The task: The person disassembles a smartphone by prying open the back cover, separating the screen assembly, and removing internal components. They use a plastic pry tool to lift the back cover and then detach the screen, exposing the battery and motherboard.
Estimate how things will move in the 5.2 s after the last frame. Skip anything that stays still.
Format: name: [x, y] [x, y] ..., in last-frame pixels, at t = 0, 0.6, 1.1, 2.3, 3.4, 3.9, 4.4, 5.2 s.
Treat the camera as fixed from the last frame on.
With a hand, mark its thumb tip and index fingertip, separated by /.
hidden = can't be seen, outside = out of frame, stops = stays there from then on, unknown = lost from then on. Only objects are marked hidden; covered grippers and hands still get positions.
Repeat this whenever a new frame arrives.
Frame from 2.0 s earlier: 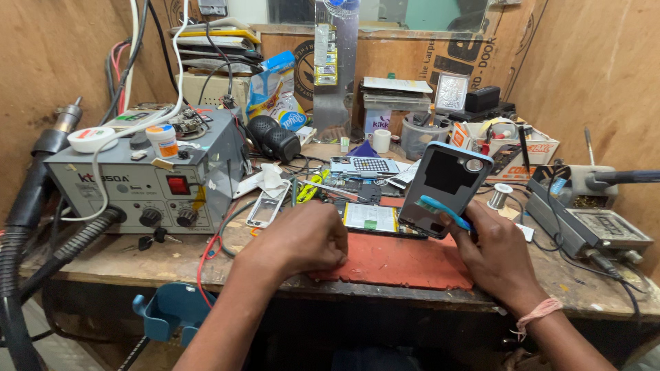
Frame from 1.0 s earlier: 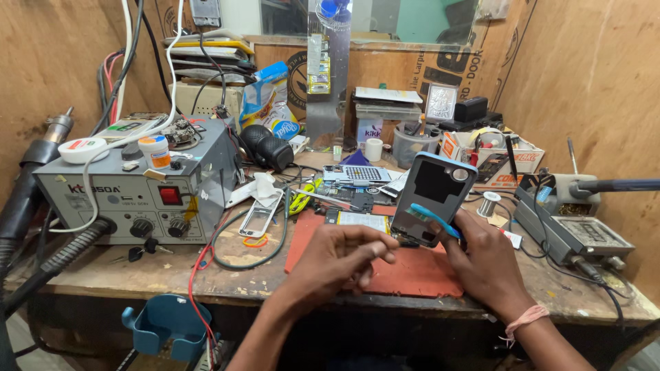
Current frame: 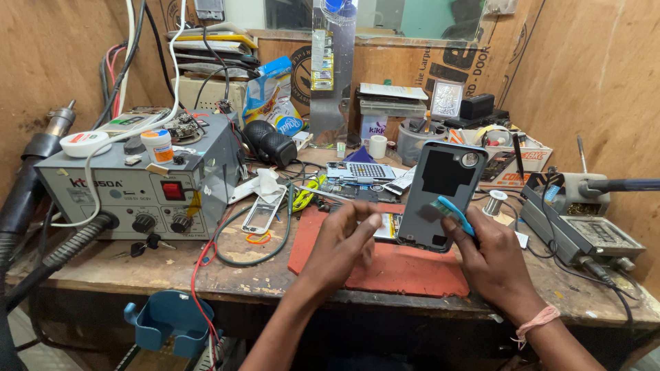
light blue phone back cover: [441, 197] [394, 187] [396, 184] [380, 196] [407, 209] [391, 197] [390, 188] [417, 201]
blue toothbrush: [460, 217] [459, 239] [459, 238] [472, 227] [452, 244] [468, 223] [458, 224] [447, 226]
left hand: [380, 216]/[383, 215] [384, 210]/[387, 203] [387, 206]/[390, 201] [378, 206]/[376, 199] [379, 206]/[387, 205] [365, 195]/[372, 193] [366, 202]/[358, 194] [375, 207]/[383, 194]
right hand: [447, 223]/[460, 232] [439, 230]/[459, 248] [433, 234]/[458, 242] [449, 215]/[466, 226] [426, 237]/[446, 247] [461, 219]/[468, 226] [457, 224]/[459, 221] [447, 229]/[475, 234]

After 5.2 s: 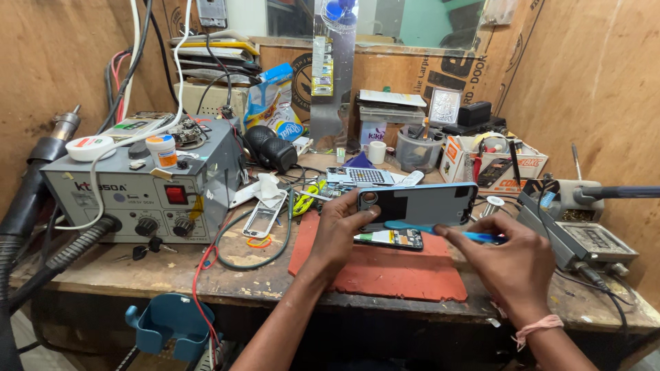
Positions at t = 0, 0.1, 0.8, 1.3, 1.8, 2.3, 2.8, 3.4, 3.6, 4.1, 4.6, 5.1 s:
light blue phone back cover: [416, 206] [412, 203] [410, 200] [411, 203] [410, 204] [385, 187] [373, 185] [379, 191] [371, 191] [283, 181] [270, 192] [256, 209]
blue toothbrush: [445, 231] [454, 226] [453, 223] [452, 224] [437, 228] [452, 220] [434, 234] [426, 231] [449, 210] [444, 217] stops
left hand: [374, 212]/[381, 199] [373, 210]/[380, 197] [372, 209]/[378, 197] [375, 209]/[380, 198] [368, 206]/[375, 202] [374, 218]/[358, 194] [372, 206]/[379, 197] [379, 207]/[386, 199] [371, 205]/[379, 202] [293, 195]/[286, 192] [317, 193]/[289, 182] [362, 220]/[352, 201]
right hand: [445, 234]/[473, 240] [452, 227]/[479, 230] [462, 220]/[486, 224] [464, 224]/[484, 230] [448, 232]/[464, 233] [461, 225]/[475, 225] [443, 239]/[451, 240] [436, 241]/[446, 229] [461, 220]/[465, 216] [461, 226]/[469, 222] [458, 229]/[464, 224] [458, 228]/[464, 227]

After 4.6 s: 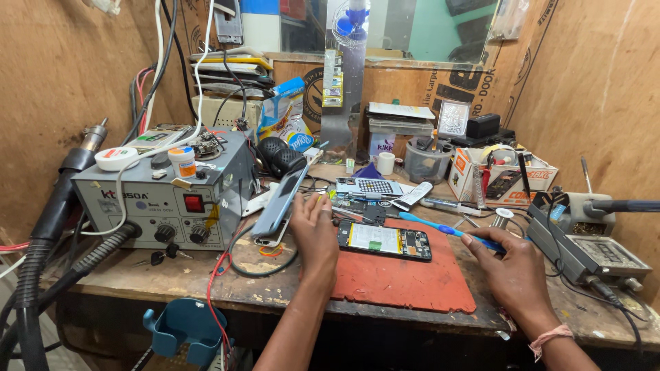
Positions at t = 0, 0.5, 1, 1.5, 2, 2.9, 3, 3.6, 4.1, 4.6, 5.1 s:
light blue phone back cover: [280, 202] [267, 219] stops
blue toothbrush: [449, 230] [449, 228] [449, 228] [451, 228] [453, 228] [451, 228] [450, 228] [460, 224] [445, 243] [462, 230] [482, 219]
black plastic motherboard cover: [373, 213] [373, 213] [373, 213] [373, 213] [373, 213] hidden hidden [410, 223] [407, 215] [408, 212] [411, 219]
left hand: [326, 203]/[299, 192] [370, 231]/[361, 211] [399, 229]/[390, 216] [396, 227]/[387, 220] [390, 220]/[377, 206] [380, 209]/[373, 213] [380, 194]/[375, 200] [400, 211]/[410, 216] [394, 206]/[406, 213] [395, 208]/[403, 206] [399, 216]/[415, 214]
right hand: [467, 241]/[473, 236] [467, 240]/[473, 239] [465, 238]/[474, 237] [468, 238]/[475, 240] [470, 238]/[476, 241] [468, 239]/[474, 241] [466, 237]/[473, 236] [472, 234]/[478, 240] [458, 247]/[461, 246] [473, 237]/[483, 245] [493, 226]/[498, 234]

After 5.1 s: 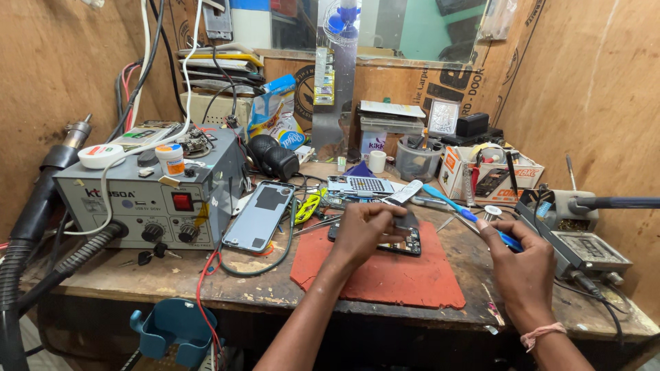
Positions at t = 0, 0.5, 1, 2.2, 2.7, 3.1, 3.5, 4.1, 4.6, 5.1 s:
blue toothbrush: [471, 216] [452, 222] [441, 228] [433, 237] [433, 237] [454, 219] [454, 233] [448, 234] [435, 222] [435, 222]
black plastic motherboard cover: [402, 216] [407, 225] [400, 214] [408, 215] [357, 185] [282, 203] [275, 211] [261, 227] stops
left hand: [390, 213]/[406, 212] [402, 226]/[403, 202] [391, 216]/[396, 192] [398, 219]/[402, 203] [353, 183]/[354, 175] [281, 200]/[268, 190] [305, 199]/[254, 181] [335, 204]/[339, 188] [325, 216]/[326, 205] [385, 243]/[386, 212]
right hand: [482, 224]/[487, 231] [461, 230]/[473, 232] [452, 236]/[462, 240] [444, 245]/[451, 241] [446, 246]/[455, 245] [471, 231]/[477, 232] [468, 243]/[473, 239] [445, 249]/[457, 234] [436, 254]/[445, 235] [436, 254]/[444, 239]

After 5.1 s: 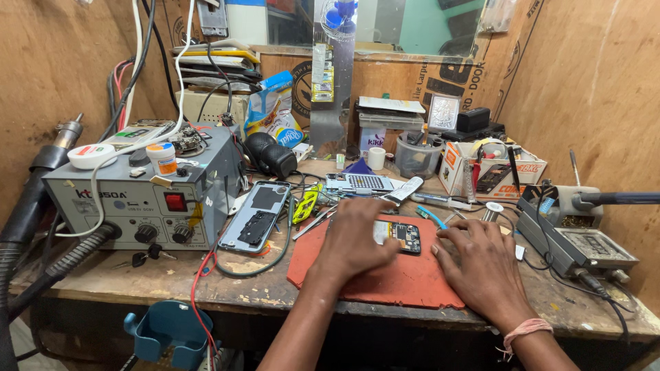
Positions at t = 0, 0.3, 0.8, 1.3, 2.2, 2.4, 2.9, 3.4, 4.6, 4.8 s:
opened smartphone with exposed battery: [385, 234] [388, 237] [391, 235] [398, 230] [399, 232] [398, 233] [394, 232] [393, 232] [386, 222] [385, 224]
left hand: [386, 241]/[385, 209] [393, 257]/[386, 214] [397, 257]/[399, 206] [407, 253]/[410, 205] [407, 259]/[405, 227] [414, 264]/[410, 231] [415, 261]/[411, 237] [416, 261]/[410, 238] [407, 250]/[402, 233] [408, 250]/[403, 232]
right hand: [437, 252]/[445, 237] [436, 251]/[443, 237] [444, 247]/[445, 236] [441, 242]/[445, 235] [443, 252]/[437, 241] [439, 249]/[436, 241] [438, 253]/[436, 241] [433, 253]/[436, 244] [421, 230]/[421, 219] [417, 231]/[418, 219]

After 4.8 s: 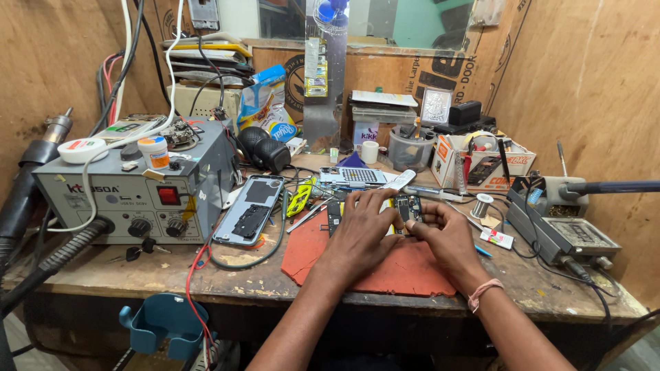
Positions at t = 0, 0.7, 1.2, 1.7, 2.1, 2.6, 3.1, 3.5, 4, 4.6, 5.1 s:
left hand: [401, 242]/[396, 225] [401, 242]/[397, 227] [402, 242]/[394, 229] [400, 242]/[395, 227] [402, 242]/[395, 225] [401, 242]/[395, 225] [408, 227]/[389, 211] [355, 195]/[350, 206] [395, 223]/[384, 218] [397, 243]/[393, 225] [399, 243]/[391, 222]

